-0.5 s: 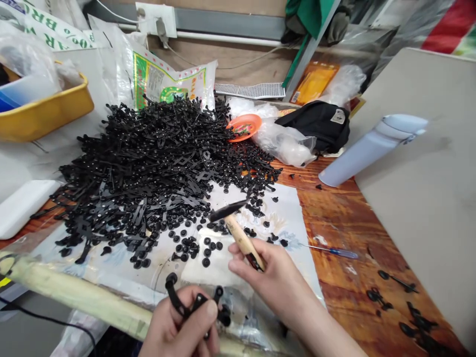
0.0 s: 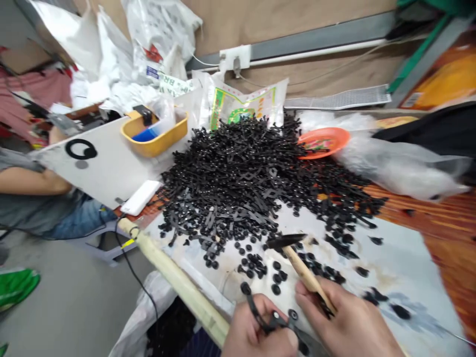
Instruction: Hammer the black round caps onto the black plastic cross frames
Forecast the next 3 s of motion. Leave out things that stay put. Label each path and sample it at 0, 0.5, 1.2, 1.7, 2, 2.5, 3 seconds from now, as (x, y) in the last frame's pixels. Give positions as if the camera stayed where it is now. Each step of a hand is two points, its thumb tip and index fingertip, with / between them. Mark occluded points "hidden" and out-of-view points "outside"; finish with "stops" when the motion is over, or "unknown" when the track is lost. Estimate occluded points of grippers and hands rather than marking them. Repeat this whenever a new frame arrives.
wooden-handled hammer: (301, 269) (358, 282) (399, 317) (404, 319) (399, 320) (402, 327) (394, 334)
black plastic cross frame: (274, 321) (273, 313) (293, 300) stops
left hand: (304, 330)/(282, 317) (311, 323)/(288, 332) (315, 301)/(317, 345) (318, 303)/(319, 346) (312, 300)/(318, 344) (313, 300)/(317, 341) (319, 304)/(318, 345)
right hand: (300, 291)/(300, 297) (363, 310)/(348, 313) (407, 334)/outside (412, 337)/outside (411, 345)/outside (413, 350)/outside outside

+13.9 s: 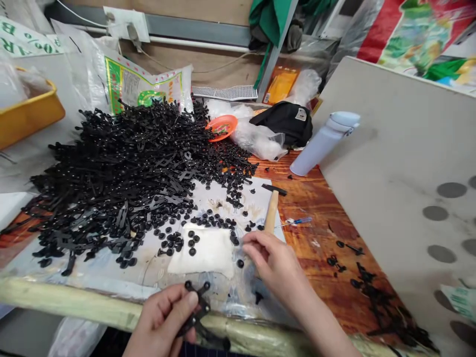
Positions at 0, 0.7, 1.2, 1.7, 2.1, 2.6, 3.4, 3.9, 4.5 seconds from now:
wooden-handled hammer: (271, 212) (271, 212) (271, 212) (271, 212) (270, 232) (287, 235) (275, 236) (278, 239) (238, 257)
black plastic cross frame: (198, 313) (180, 282) (174, 276) (176, 274) (181, 276) (181, 274) (185, 271) (189, 274) (192, 275)
left hand: (199, 287)/(197, 315) (180, 267)/(178, 283) (174, 262)/(171, 276) (176, 262)/(174, 276) (179, 263)/(175, 278) (183, 256)/(175, 278) (190, 254)/(185, 269) (194, 258)/(186, 272) (194, 256)/(186, 278)
right hand: (242, 251)/(238, 252) (211, 240)/(206, 235) (205, 248)/(203, 248) (211, 249)/(209, 251) (263, 215)/(275, 214) (273, 210)/(275, 212) (256, 247)/(247, 246) (255, 251)/(243, 241) (245, 279)/(223, 250)

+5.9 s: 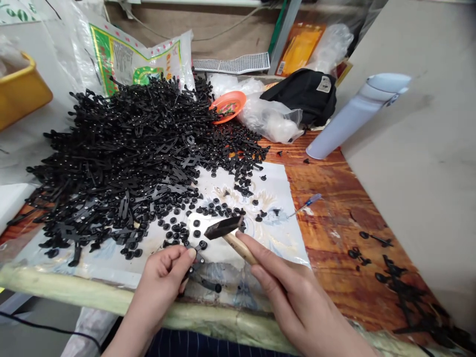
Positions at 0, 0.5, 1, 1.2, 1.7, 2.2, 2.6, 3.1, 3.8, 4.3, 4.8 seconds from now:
wooden-handled hammer: (238, 246) (254, 249) (244, 255) (236, 252) (225, 253) (225, 249) (202, 236) (246, 235) (272, 231) (268, 237) (265, 234)
black plastic cross frame: (193, 271) (192, 272) (198, 267) (196, 271) (194, 273) (191, 274) (212, 306) (217, 311) (201, 258) (208, 255) (209, 254)
left hand: (197, 247)/(186, 272) (199, 250)/(191, 264) (201, 250)/(193, 266) (200, 250)/(189, 273) (196, 249)/(180, 275) (193, 251)/(179, 274) (215, 289)/(194, 313) outside/(203, 290) (214, 240)/(214, 264) (219, 239)/(217, 260) (219, 240)/(218, 262)
right hand: (262, 270)/(240, 235) (272, 274)/(256, 237) (265, 282)/(245, 246) (263, 281)/(241, 240) (254, 277)/(229, 240) (248, 268)/(227, 240) (206, 269)/(210, 266) (220, 276)/(223, 257) (266, 240)/(272, 257) (263, 248)/(259, 257) (263, 244)/(255, 256)

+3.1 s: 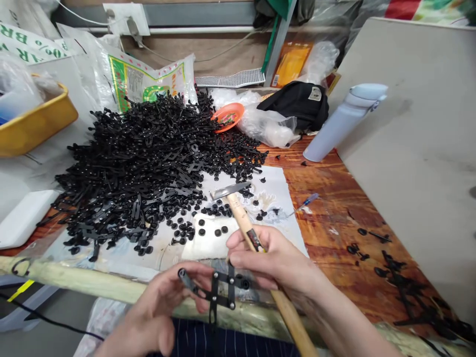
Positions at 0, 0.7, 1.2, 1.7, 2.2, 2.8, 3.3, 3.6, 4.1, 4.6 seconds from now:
wooden-handled hammer: (245, 226) (270, 225) (266, 230) (264, 228) (265, 229) (251, 229) (253, 228) (255, 232) stops
black plastic cross frame: (221, 290) (207, 249) (213, 247) stops
left hand: (193, 332)/(208, 275) (218, 234)/(218, 255) (223, 233)/(221, 252) (222, 234)/(222, 253) (224, 235)/(223, 252) (223, 235)/(222, 255) (220, 234)/(221, 253) stops
right hand: (223, 259)/(226, 247) (263, 231)/(270, 248) (261, 239)/(259, 250) (262, 236)/(256, 249) (261, 238)/(259, 248) (265, 246)/(249, 226) (265, 245)/(249, 220) (266, 252)/(251, 227) stops

